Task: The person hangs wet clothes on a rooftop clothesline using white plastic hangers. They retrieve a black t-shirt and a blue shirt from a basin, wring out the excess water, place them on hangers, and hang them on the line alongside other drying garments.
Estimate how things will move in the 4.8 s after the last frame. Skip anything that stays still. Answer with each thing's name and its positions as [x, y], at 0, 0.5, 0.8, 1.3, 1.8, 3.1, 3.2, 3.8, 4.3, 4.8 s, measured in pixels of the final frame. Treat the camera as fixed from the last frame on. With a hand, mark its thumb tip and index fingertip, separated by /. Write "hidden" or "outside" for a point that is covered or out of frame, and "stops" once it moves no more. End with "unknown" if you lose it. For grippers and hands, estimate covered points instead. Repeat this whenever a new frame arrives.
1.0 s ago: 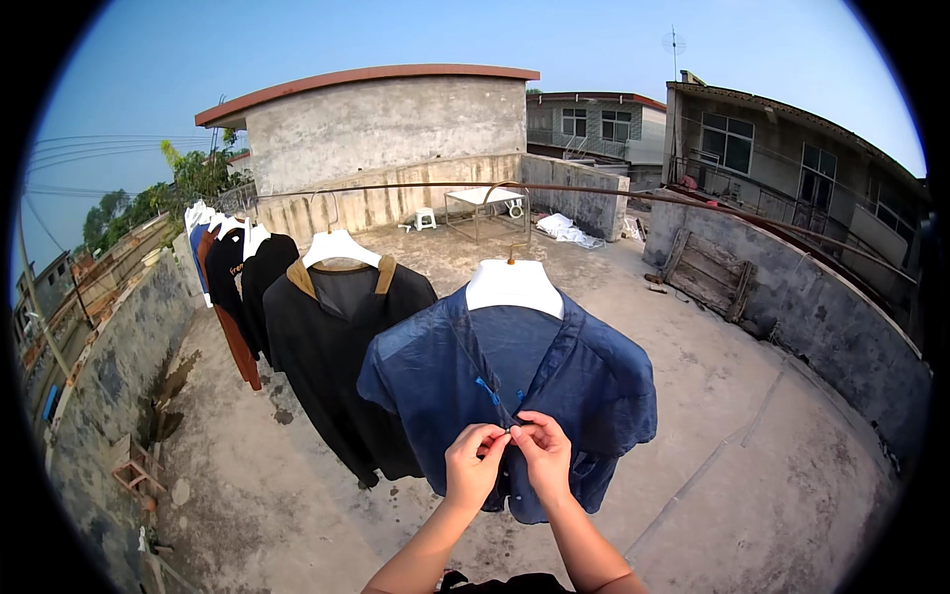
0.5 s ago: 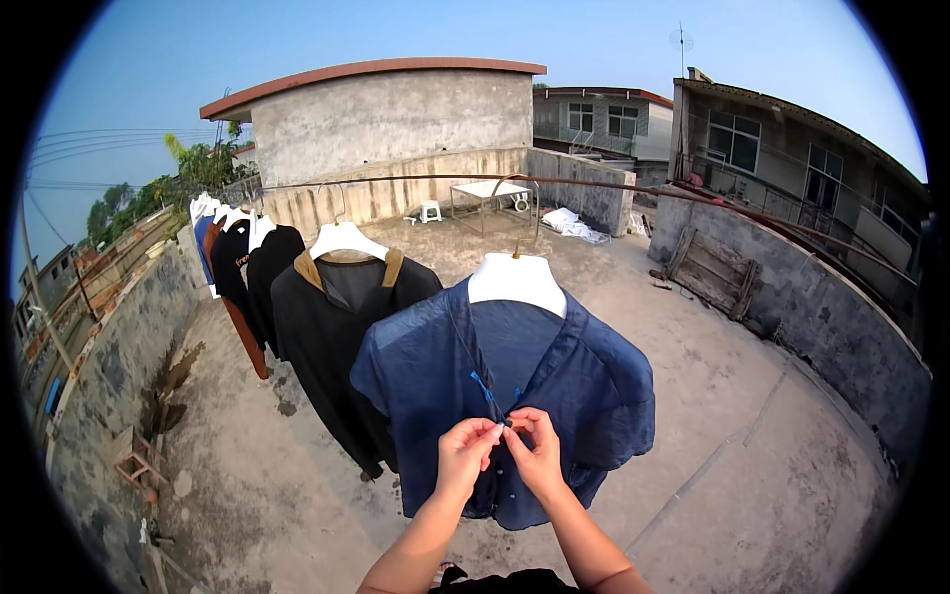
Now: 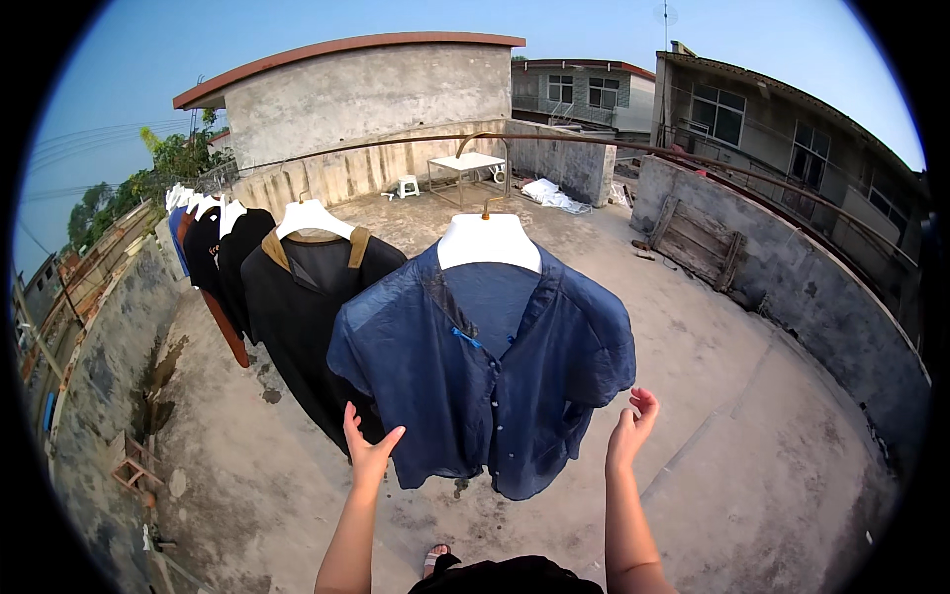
blue short-sleeved shirt on white hanger: [484, 364] [493, 356] [486, 356] [487, 364] [504, 362] [458, 358] [460, 360] [490, 395] [460, 416] [463, 411]
left hand: [396, 426]/[360, 406] [398, 432]/[389, 425] [334, 397]/[298, 364] [369, 329]/[356, 302] [378, 350]/[352, 322] [407, 491]/[383, 483] [408, 501]/[393, 497] [509, 581]/[504, 571] outside outside
right hand: [615, 407]/[629, 391] [625, 391]/[623, 384] [644, 344]/[659, 318] [638, 329]/[628, 315] [643, 270]/[639, 275] [466, 454]/[468, 444] [479, 467]/[482, 455] [534, 560]/[533, 544] outside outside/[565, 592]

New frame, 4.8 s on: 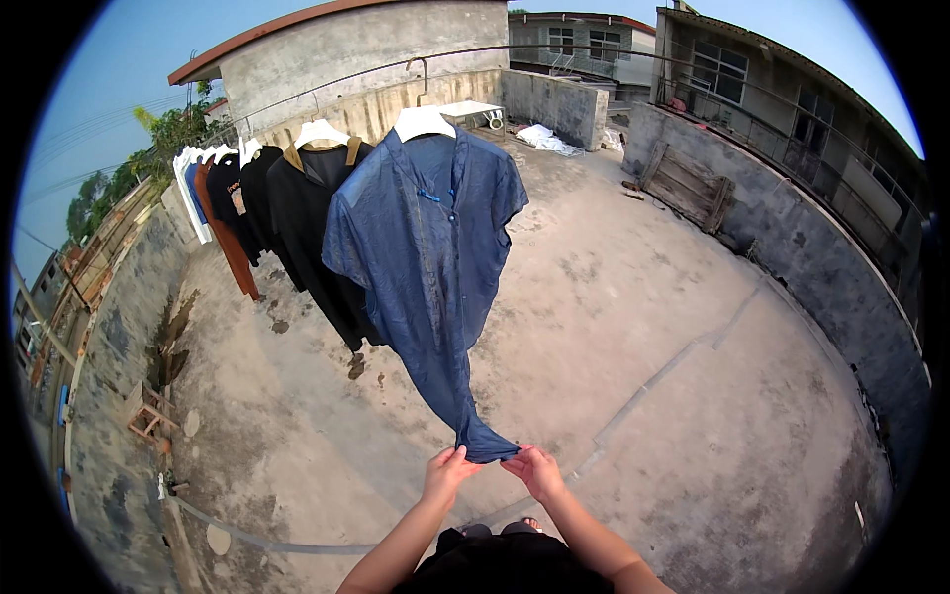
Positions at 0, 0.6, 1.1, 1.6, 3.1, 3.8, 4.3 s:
blue short-sleeved shirt on white hanger: [426, 267] [443, 268] [438, 269] [440, 269] [451, 297] [431, 271] [453, 272]
left hand: [462, 445]/[473, 451] [467, 438]/[463, 439] [483, 447]/[477, 451] [491, 451]/[484, 461] [422, 426]/[425, 424] [490, 289]/[506, 278] [473, 261]/[469, 257]
right hand: [521, 451]/[517, 448] [502, 455]/[496, 434] [507, 461]/[501, 439] [509, 455]/[504, 443] [555, 442]/[540, 452] [527, 466]/[535, 468] [570, 448]/[570, 444]

